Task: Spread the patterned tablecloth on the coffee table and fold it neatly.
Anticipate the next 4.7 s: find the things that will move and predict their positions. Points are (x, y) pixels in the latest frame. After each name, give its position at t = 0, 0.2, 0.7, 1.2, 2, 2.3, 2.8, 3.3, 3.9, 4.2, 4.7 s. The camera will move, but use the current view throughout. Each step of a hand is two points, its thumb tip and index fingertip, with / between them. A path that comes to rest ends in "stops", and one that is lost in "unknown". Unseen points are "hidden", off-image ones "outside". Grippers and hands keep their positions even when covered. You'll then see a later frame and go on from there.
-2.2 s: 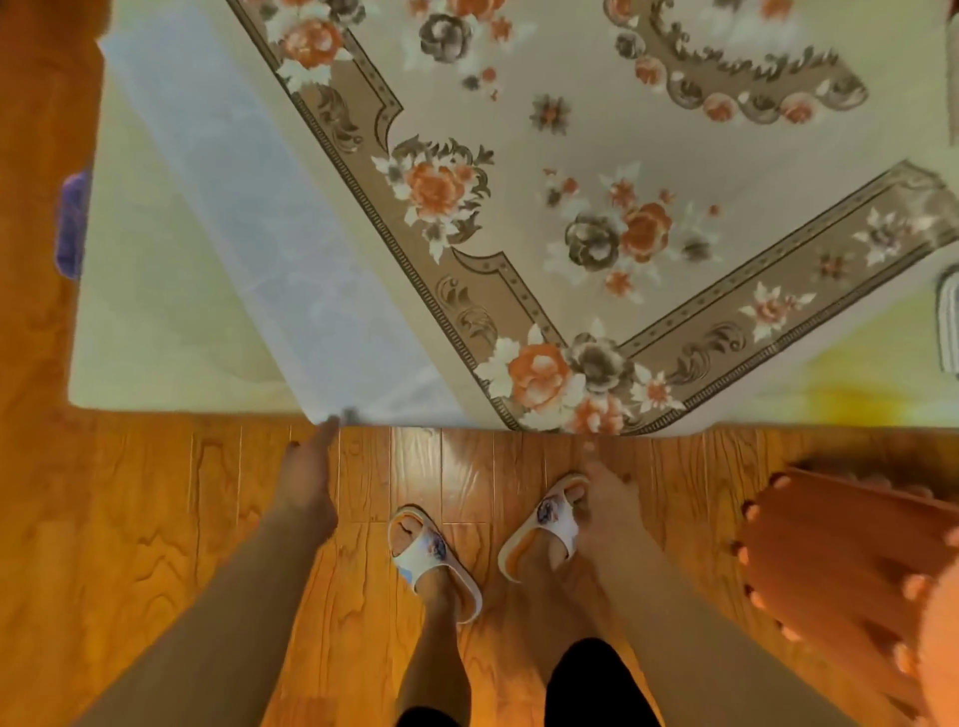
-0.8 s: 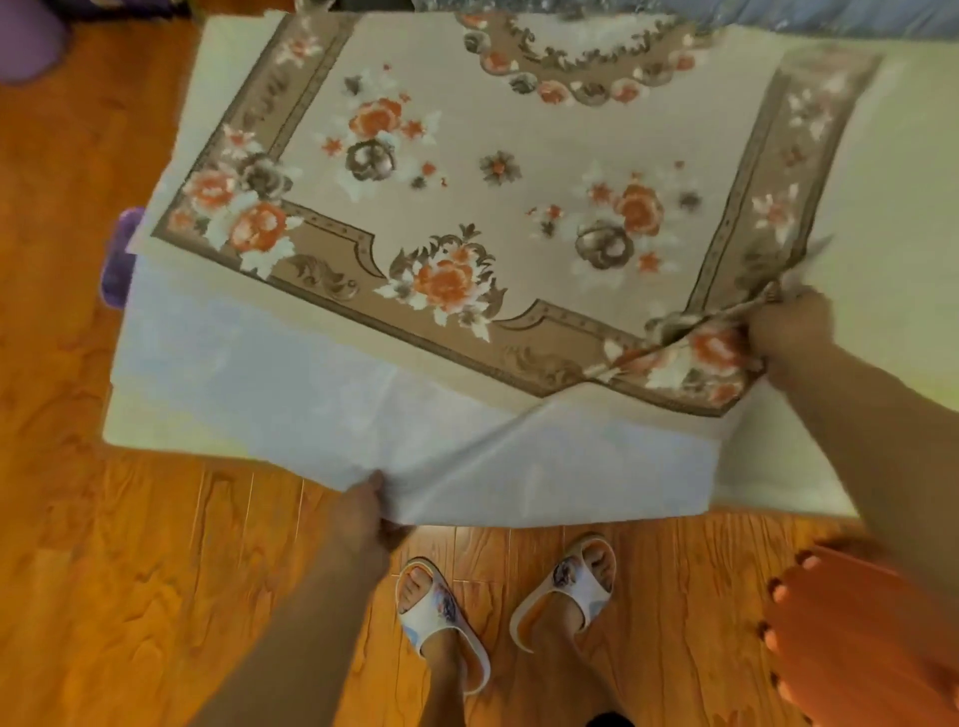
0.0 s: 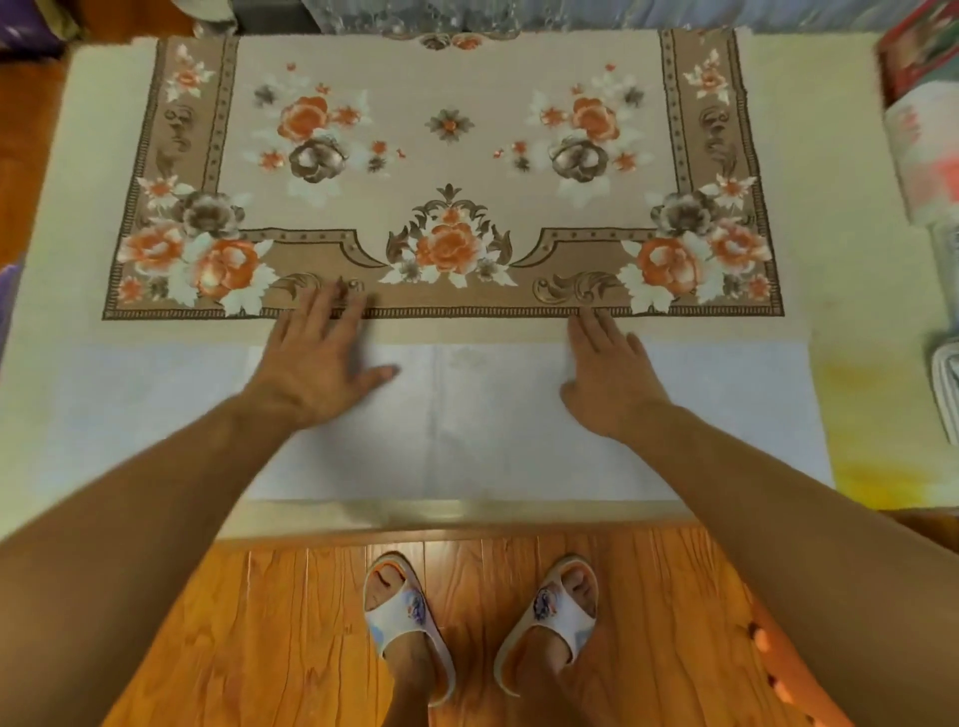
floral patterned tablecloth: (447, 240) (450, 239) (445, 246) (440, 256) (441, 272) (476, 282) (502, 283) (502, 287) (447, 264) (447, 264) (412, 257)
left hand: (395, 365)/(363, 295) (379, 389)/(354, 313) (348, 468)/(331, 402) (336, 513)/(319, 445) (536, 540)/(540, 468) (548, 556)/(553, 475) (528, 559)/(551, 475) (536, 561)/(557, 475) (501, 547)/(515, 496) (132, 538)/(147, 499) (69, 454)/(41, 477)
right hand: (567, 376)/(580, 310) (536, 398)/(571, 325) (567, 497)/(568, 424) (574, 551)/(566, 468) (770, 505)/(784, 485) (861, 496)/(851, 482) (859, 523)/(854, 490) (859, 525)/(859, 491) (495, 427)/(463, 401) (316, 459)/(301, 423) (303, 474)/(296, 418)

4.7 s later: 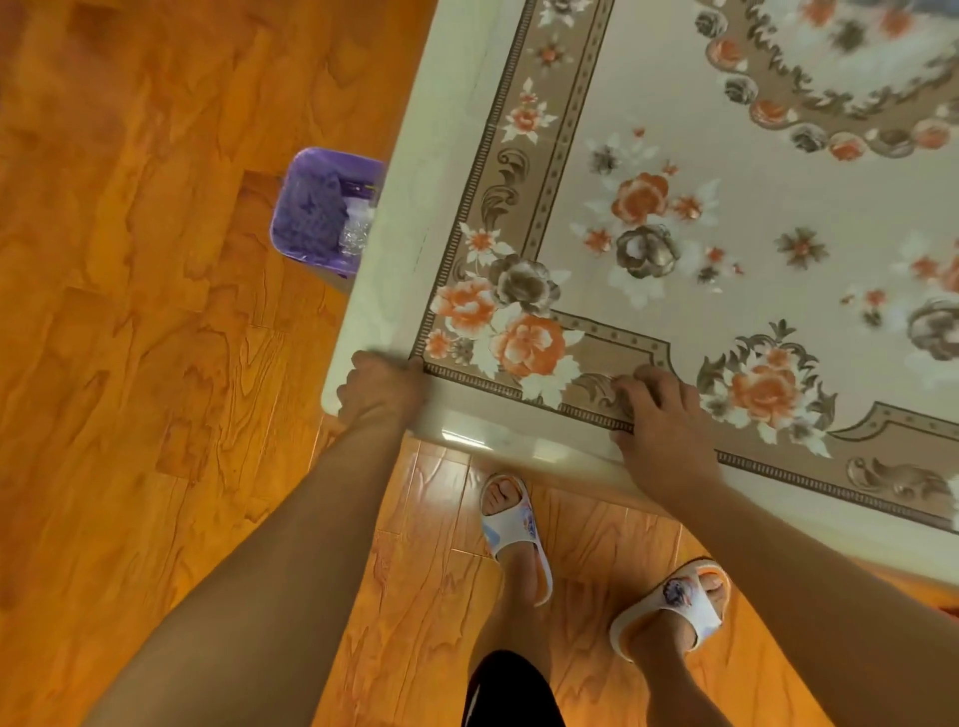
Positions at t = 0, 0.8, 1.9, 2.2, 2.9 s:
floral patterned tablecloth: (727, 247) (710, 246) (710, 250) (715, 250) (747, 252)
left hand: (414, 358)/(377, 369) (409, 374)/(396, 377) (409, 373)/(398, 378) (406, 372)/(400, 376) (465, 365)/(478, 373)
right hand: (617, 438)/(622, 385) (607, 430)/(615, 380) (595, 434)/(603, 380) (590, 439)/(599, 385) (603, 420)/(604, 396)

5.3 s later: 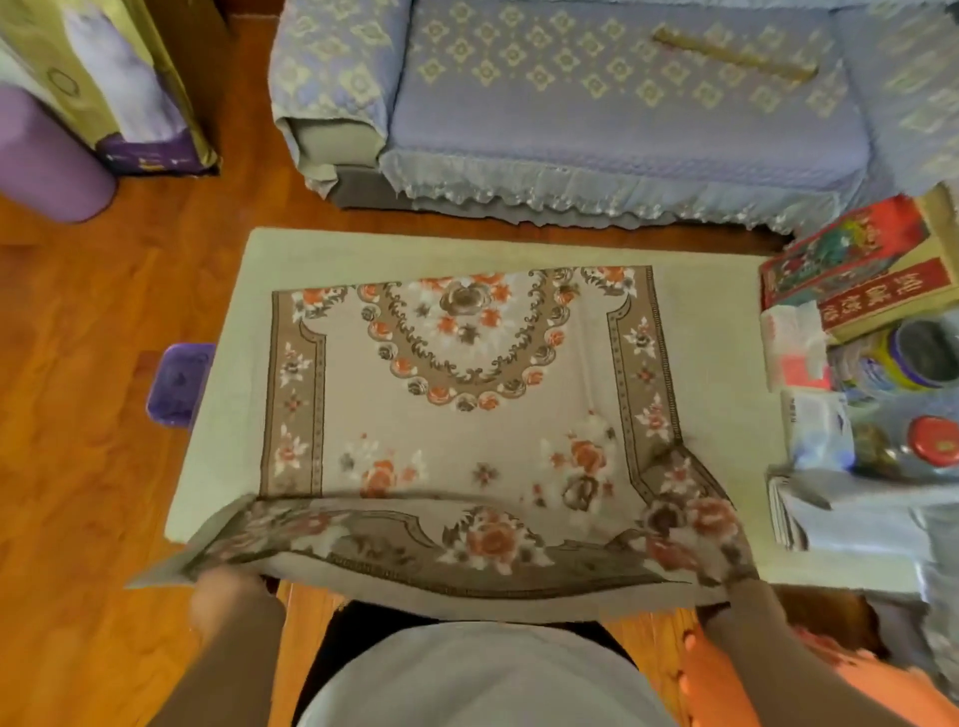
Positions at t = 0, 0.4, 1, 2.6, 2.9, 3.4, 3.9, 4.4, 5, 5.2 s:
floral patterned tablecloth: hidden (466, 383) (431, 375) hidden (442, 454) (455, 409) (466, 422) stops

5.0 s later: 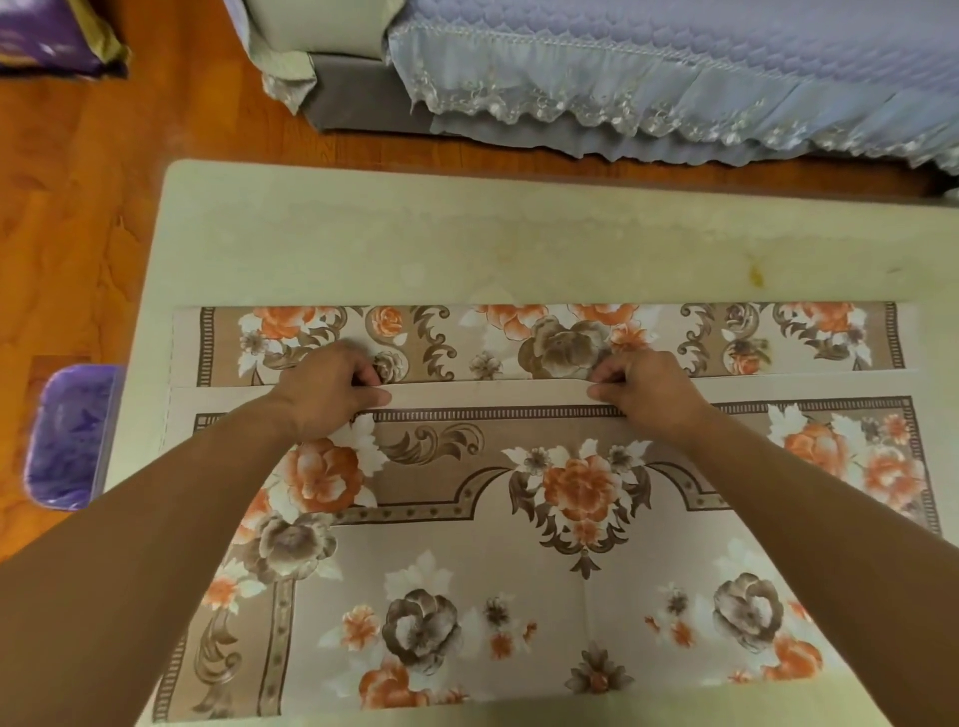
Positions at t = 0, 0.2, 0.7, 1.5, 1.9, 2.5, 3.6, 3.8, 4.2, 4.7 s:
floral patterned tablecloth: (569, 495) (572, 493) (565, 481) (526, 472) (514, 463) (512, 458) (551, 469) stops
left hand: (387, 395)/(368, 400) (385, 395)/(363, 396) (342, 330)/(336, 331) (199, 340)/(172, 317) (173, 321)/(145, 322) (183, 314)/(172, 311) (438, 485)/(411, 428) (457, 471)/(428, 432) (697, 517)/(649, 434) (701, 514)/(649, 409)
right hand: (590, 389)/(589, 384) (592, 384)/(592, 383) (583, 319)/(582, 320) (439, 323)/(454, 316) (443, 312)/(444, 319) (463, 306)/(464, 308) (561, 400)/(563, 365) (752, 390)/(776, 365) (918, 386)/(934, 360) (921, 343)/(928, 291)

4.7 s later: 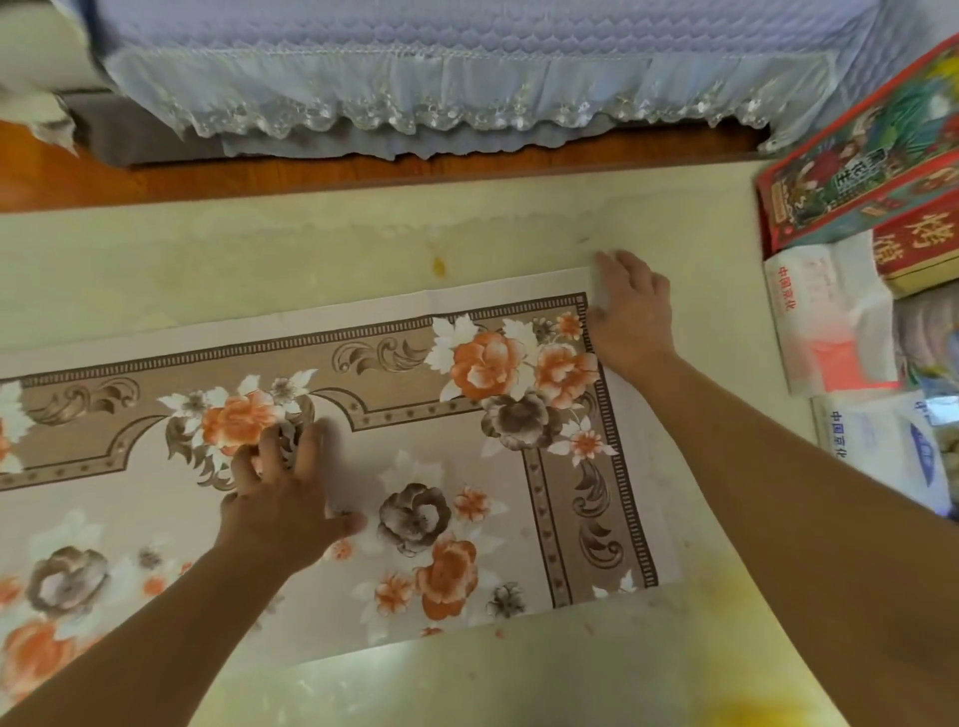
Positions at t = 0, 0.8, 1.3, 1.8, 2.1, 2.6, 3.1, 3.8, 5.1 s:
floral patterned tablecloth: (315, 480) (315, 483) (317, 479) (318, 483) (313, 482) (320, 475) (309, 478) (282, 463) (282, 463)
left hand: (373, 520)/(316, 419) (372, 521)/(317, 419) (369, 513)/(322, 418) (378, 511)/(336, 429) (379, 520)/(338, 435) (376, 512)/(336, 431) (380, 520)/(328, 433) (312, 593)/(292, 528) (311, 597)/(290, 528)
right hand: (597, 310)/(600, 257) (589, 297)/(596, 314) (595, 301)/(602, 323) (630, 398)/(642, 405) (632, 409)/(643, 415) (638, 403)/(645, 408) (643, 403)/(655, 403) (399, 562)/(416, 511) (618, 517)/(660, 477)

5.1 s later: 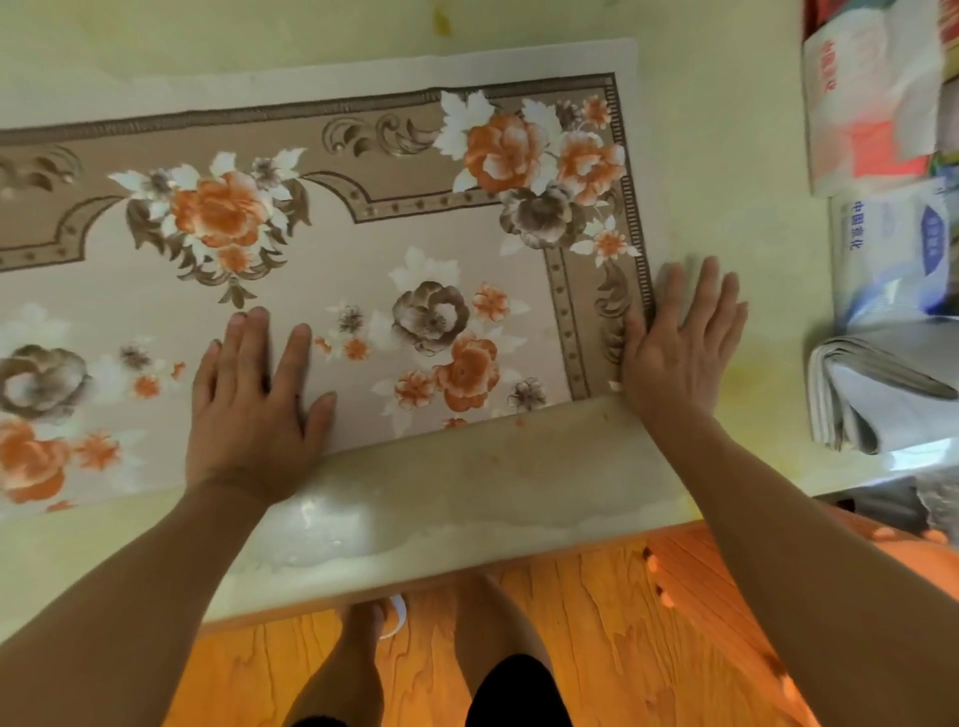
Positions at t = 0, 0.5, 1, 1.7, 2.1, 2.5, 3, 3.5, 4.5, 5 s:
floral patterned tablecloth: (277, 270) (277, 270) (277, 270) (277, 270) (268, 270) (298, 257) (279, 271) (245, 279) (448, 264) (450, 267)
left hand: (326, 389)/(293, 325) (258, 394)/(244, 338) outside outside outside outside outside outside (344, 444)/(308, 385) (350, 435)/(317, 389)
right hand: (642, 308)/(686, 266) (244, 345)/(264, 314) (238, 349)/(266, 315) (75, 404)/(92, 328) (69, 404)/(96, 330) (68, 405)/(91, 329) (214, 382)/(218, 313) (170, 340)/(197, 298) (649, 212)/(638, 222) (658, 220)/(658, 222)

